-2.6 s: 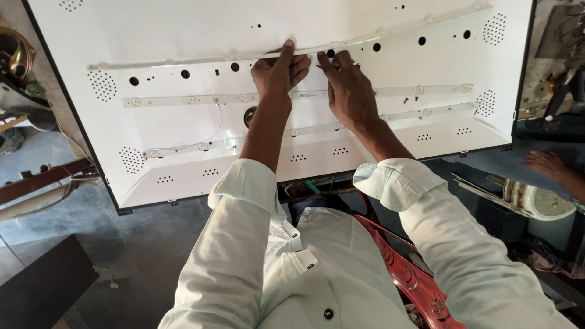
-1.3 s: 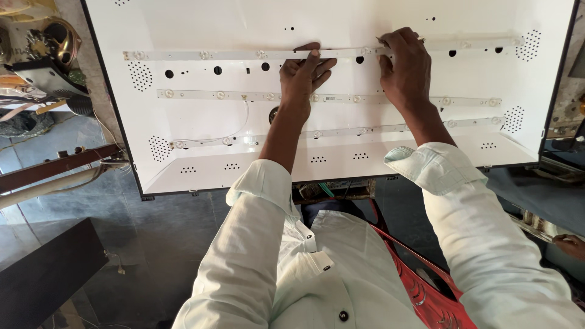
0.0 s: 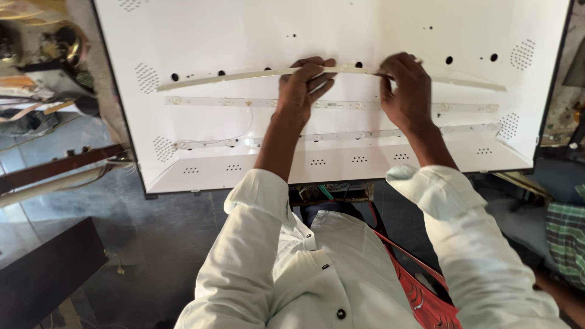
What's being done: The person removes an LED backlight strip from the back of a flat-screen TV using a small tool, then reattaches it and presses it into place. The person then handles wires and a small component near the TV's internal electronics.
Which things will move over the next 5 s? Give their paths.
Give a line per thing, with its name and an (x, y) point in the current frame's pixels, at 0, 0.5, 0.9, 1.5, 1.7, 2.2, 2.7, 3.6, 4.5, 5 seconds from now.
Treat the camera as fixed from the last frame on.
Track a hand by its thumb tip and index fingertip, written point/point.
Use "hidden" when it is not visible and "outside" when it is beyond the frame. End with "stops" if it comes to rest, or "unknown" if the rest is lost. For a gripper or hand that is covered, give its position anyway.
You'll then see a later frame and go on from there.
long white LED backlight strip: (334, 69) (286, 131) (265, 209) (177, 307) outside outside (61, 264) hidden (116, 165) (116, 165)
small dark hand tool: (382, 75) (383, 146) (379, 224) (304, 270) (266, 285) (225, 283) (228, 269) (269, 251) (244, 255) hidden
left hand: (318, 69)/(320, 62) (250, 130)/(264, 111) (168, 224)/(220, 218) outside outside outside (68, 257)/(63, 252) (116, 155)/(111, 152) (180, 215)/(179, 208) (135, 229)/(130, 221)
right hand: (386, 77)/(385, 75) (382, 155)/(384, 146) (375, 235)/(366, 229) (301, 283)/(296, 276) (258, 299)/(257, 287) (216, 292)/(216, 281) (220, 277)/(221, 264) (266, 255)/(266, 246) (245, 260)/(251, 251) (256, 241)/(257, 232)

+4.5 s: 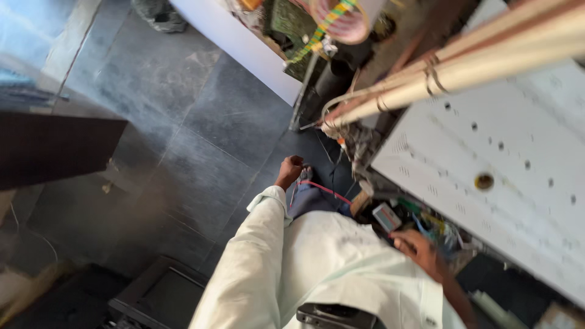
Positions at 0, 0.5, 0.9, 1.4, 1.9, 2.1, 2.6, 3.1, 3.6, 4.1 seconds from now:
long white LED backlight strip with thin wire: (498, 171) (498, 171) (498, 171) (498, 171) (498, 171) (494, 166) (496, 170) (508, 166) (508, 162) (522, 164)
left hand: (300, 163)/(301, 157) (302, 146)/(305, 138) (354, 158)/(360, 151) (436, 177)/(446, 170) (471, 154)/(473, 142) (468, 154)/(473, 145) (460, 137)/(470, 122) (441, 105)/(454, 86) (455, 108)/(462, 84) (476, 80)/(483, 69)
right hand: (394, 243)/(390, 239) (405, 235)/(404, 228) (423, 232)/(422, 222) (419, 228)/(420, 213) (519, 183)/(526, 174) (526, 176)/(533, 163) (528, 177)/(532, 171) (536, 170)/(534, 160) (542, 162)/(539, 154) (547, 167)/(542, 157)

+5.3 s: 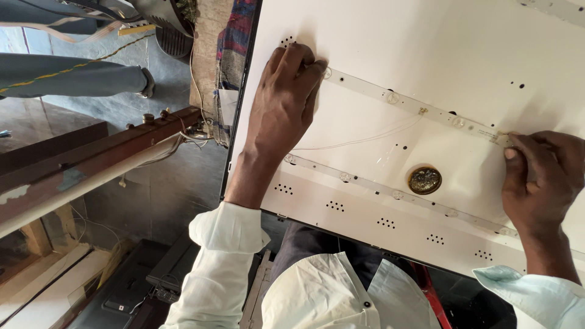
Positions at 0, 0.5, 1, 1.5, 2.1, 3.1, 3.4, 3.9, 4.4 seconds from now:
long white LED backlight strip with thin wire: (498, 137) (497, 133) (530, 143) (459, 125) (481, 126) (477, 121) (477, 123) (465, 129) (505, 134)
left hand: (325, 73)/(323, 68) (335, 73)/(325, 71) (329, 74)/(327, 65) (308, 70)/(306, 54) (276, 43)/(259, 34) (287, 42)/(265, 31) (283, 40)/(261, 30) (276, 39)/(256, 30) (296, 57)/(285, 48)
right hand: (513, 155)/(514, 146) (516, 149)/(514, 143) (569, 184)/outside outside outside outside outside outside outside

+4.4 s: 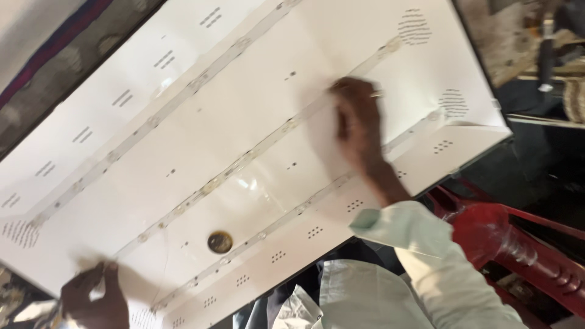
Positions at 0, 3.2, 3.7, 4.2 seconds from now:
long white LED backlight strip with thin wire: (233, 167) (174, 215) (179, 215) (216, 184)
left hand: (112, 271)/(103, 274) (100, 281)/(95, 283) (106, 280)/(98, 283) (108, 285)/(100, 287)

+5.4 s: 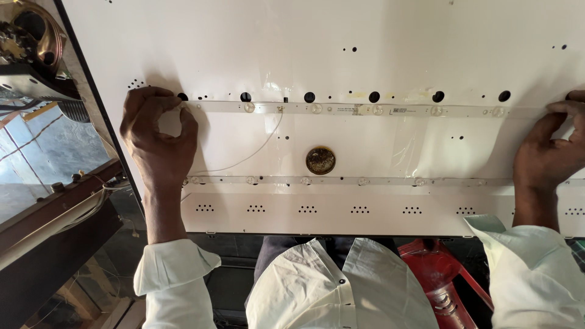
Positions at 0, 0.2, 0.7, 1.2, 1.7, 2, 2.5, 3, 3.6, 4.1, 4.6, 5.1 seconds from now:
long white LED backlight strip with thin wire: (384, 110) (384, 108) (372, 107) (368, 103) (380, 102) (387, 93) (386, 86) (393, 82) (404, 81) stops
left hand: (181, 111)/(178, 109) (180, 109)/(174, 96) (316, 119)/(326, 90) (326, 120)/(330, 82) (319, 104)/(322, 92) (321, 96)/(321, 87) (320, 86)/(321, 78) (321, 83)/(327, 73) (320, 81)/(326, 70) (314, 80)/(316, 73) stops
right hand: (559, 125)/(548, 115) (558, 120)/(547, 101) (329, 144)/(335, 104) (333, 130)/(340, 99) (425, 109)/(433, 102) (429, 99)/(439, 93) (458, 97)/(471, 89) (491, 99)/(516, 82) (499, 115)/(520, 98) (499, 117)/(533, 89) (494, 115)/(525, 91) (491, 119)/(518, 95)

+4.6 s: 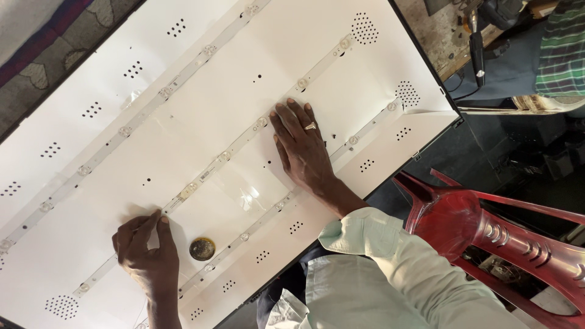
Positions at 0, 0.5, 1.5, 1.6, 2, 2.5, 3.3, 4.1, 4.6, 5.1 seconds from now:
long white LED backlight strip with thin wire: (206, 174) (205, 175) (199, 176) (197, 177) (200, 174) (180, 183) (177, 193) (216, 149) (206, 165) (206, 166)
left hand: (162, 220)/(158, 215) (161, 221)/(157, 213) (155, 223)/(150, 215) (154, 225)/(149, 217) (146, 238)/(135, 229) (126, 262)/(101, 262) (129, 265)/(85, 276) (136, 258)/(111, 256) (136, 268)/(118, 259) (139, 268)/(122, 261)
right hand: (278, 137)/(273, 114) (279, 140)/(272, 119) (278, 140)/(265, 120) (277, 138)/(264, 120) (277, 133)/(271, 121) (285, 124)/(268, 117) (279, 131)/(259, 121) (293, 121)/(290, 123) (319, 109)/(322, 114) (316, 107)/(321, 113)

